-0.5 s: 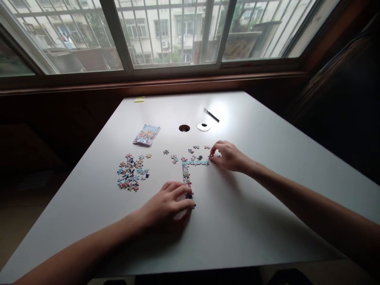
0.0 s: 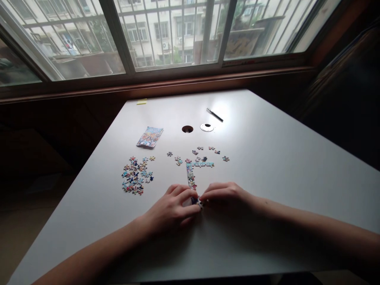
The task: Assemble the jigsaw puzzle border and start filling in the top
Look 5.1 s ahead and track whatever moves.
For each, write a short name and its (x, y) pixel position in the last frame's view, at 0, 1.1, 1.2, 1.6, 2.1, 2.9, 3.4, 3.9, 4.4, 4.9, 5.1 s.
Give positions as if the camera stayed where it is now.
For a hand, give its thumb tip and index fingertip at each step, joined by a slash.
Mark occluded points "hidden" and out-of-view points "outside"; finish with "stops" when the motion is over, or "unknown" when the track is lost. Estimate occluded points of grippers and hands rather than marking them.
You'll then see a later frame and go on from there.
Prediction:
tan and blue puzzle piece: (201, 203) (204, 207) (205, 206) (204, 207) (204, 207) (206, 210) stops
multicolored puzzle piece: (226, 158) (226, 158) (226, 158) (226, 158) (226, 158) (226, 158) (226, 157) (230, 157) (230, 153) stops
right hand: (210, 206)/(201, 204) (213, 213)/(205, 213) (213, 213)/(205, 213) (212, 211)/(206, 213) (214, 211)/(207, 210) (218, 186)/(210, 183) (223, 157)/(220, 159) (230, 159)/(230, 159) (231, 153)/(231, 154) (231, 154)/(226, 151) (230, 154)/(225, 150)

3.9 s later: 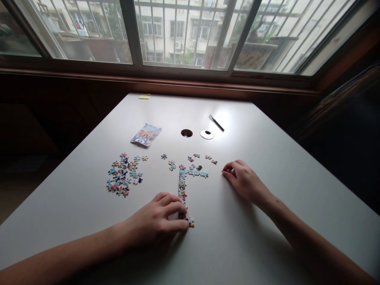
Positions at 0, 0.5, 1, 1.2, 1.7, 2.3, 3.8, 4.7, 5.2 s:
dark navy puzzle piece: (199, 168) (199, 168) (199, 168) (199, 168) (199, 168) (204, 163) (205, 197) hidden hidden
right hand: (225, 171)/(224, 171) (227, 166)/(226, 167) (227, 167)/(223, 163) (226, 167)/(222, 162) (222, 172)/(219, 170) (205, 163)/(206, 164) (209, 198)/(208, 203) (200, 221)/(206, 225) (196, 222)/(200, 224)

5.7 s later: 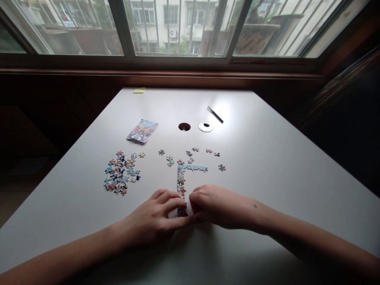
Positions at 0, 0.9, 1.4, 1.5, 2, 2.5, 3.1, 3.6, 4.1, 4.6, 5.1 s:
right hand: (195, 217)/(202, 217) (199, 215)/(204, 222) (197, 217)/(202, 226) (196, 216)/(202, 226) (197, 216)/(199, 221) (198, 217)/(200, 221) (199, 217)/(203, 224) (200, 216)/(203, 224) (201, 220)/(203, 224) (200, 220)/(202, 225) (201, 220)/(199, 223)

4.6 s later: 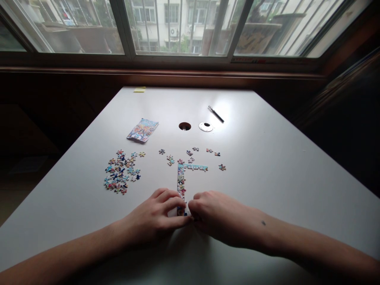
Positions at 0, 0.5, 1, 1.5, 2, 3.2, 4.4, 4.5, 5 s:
right hand: (200, 220)/(202, 225) (201, 220)/(199, 223) (200, 218)/(193, 220) (199, 218)/(194, 222) (199, 218)/(192, 221) (202, 220)/(200, 225) (201, 220)/(199, 225) (201, 220)/(199, 225) (199, 220)/(193, 222)

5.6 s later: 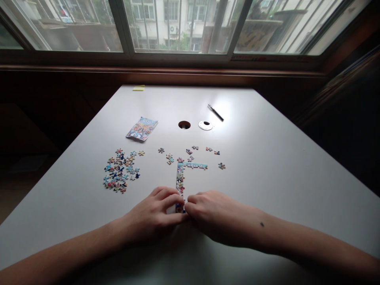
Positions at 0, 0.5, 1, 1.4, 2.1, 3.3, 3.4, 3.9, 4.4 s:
dark navy puzzle piece: hidden hidden (197, 203) (195, 204) (196, 206) (198, 219) stops
left hand: (177, 218)/(190, 216) (177, 217)/(192, 216) (175, 218)/(191, 208) (174, 218)/(192, 207) (177, 215)/(190, 207) (174, 213)/(180, 213) (174, 212)/(177, 212) (178, 218)/(181, 214) (179, 218)/(181, 214)
right hand: (199, 216)/(196, 222) (200, 215)/(200, 220) (201, 205)/(203, 207) (198, 206)/(201, 210) (205, 200)/(194, 208) (204, 158)/(203, 158) (204, 158)/(202, 158) (187, 195)/(184, 198) (187, 193)/(185, 196)

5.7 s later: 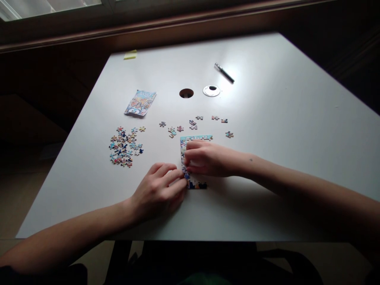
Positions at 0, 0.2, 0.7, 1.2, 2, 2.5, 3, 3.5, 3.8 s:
left hand: (182, 187)/(186, 184) (182, 186)/(187, 182) (181, 188)/(188, 180) (178, 183)/(180, 184) (181, 196)/(185, 196) (182, 199)/(191, 197) (182, 199)/(190, 198) (181, 183)/(190, 173) (183, 183)/(190, 164)
right hand: (191, 168)/(192, 168) (189, 168)/(192, 168) (194, 161)/(191, 162) (233, 153)/(231, 156) (241, 169)/(243, 174) (241, 172)/(237, 179) (242, 170)/(241, 176) (219, 145)/(218, 148) (214, 124)/(200, 123)

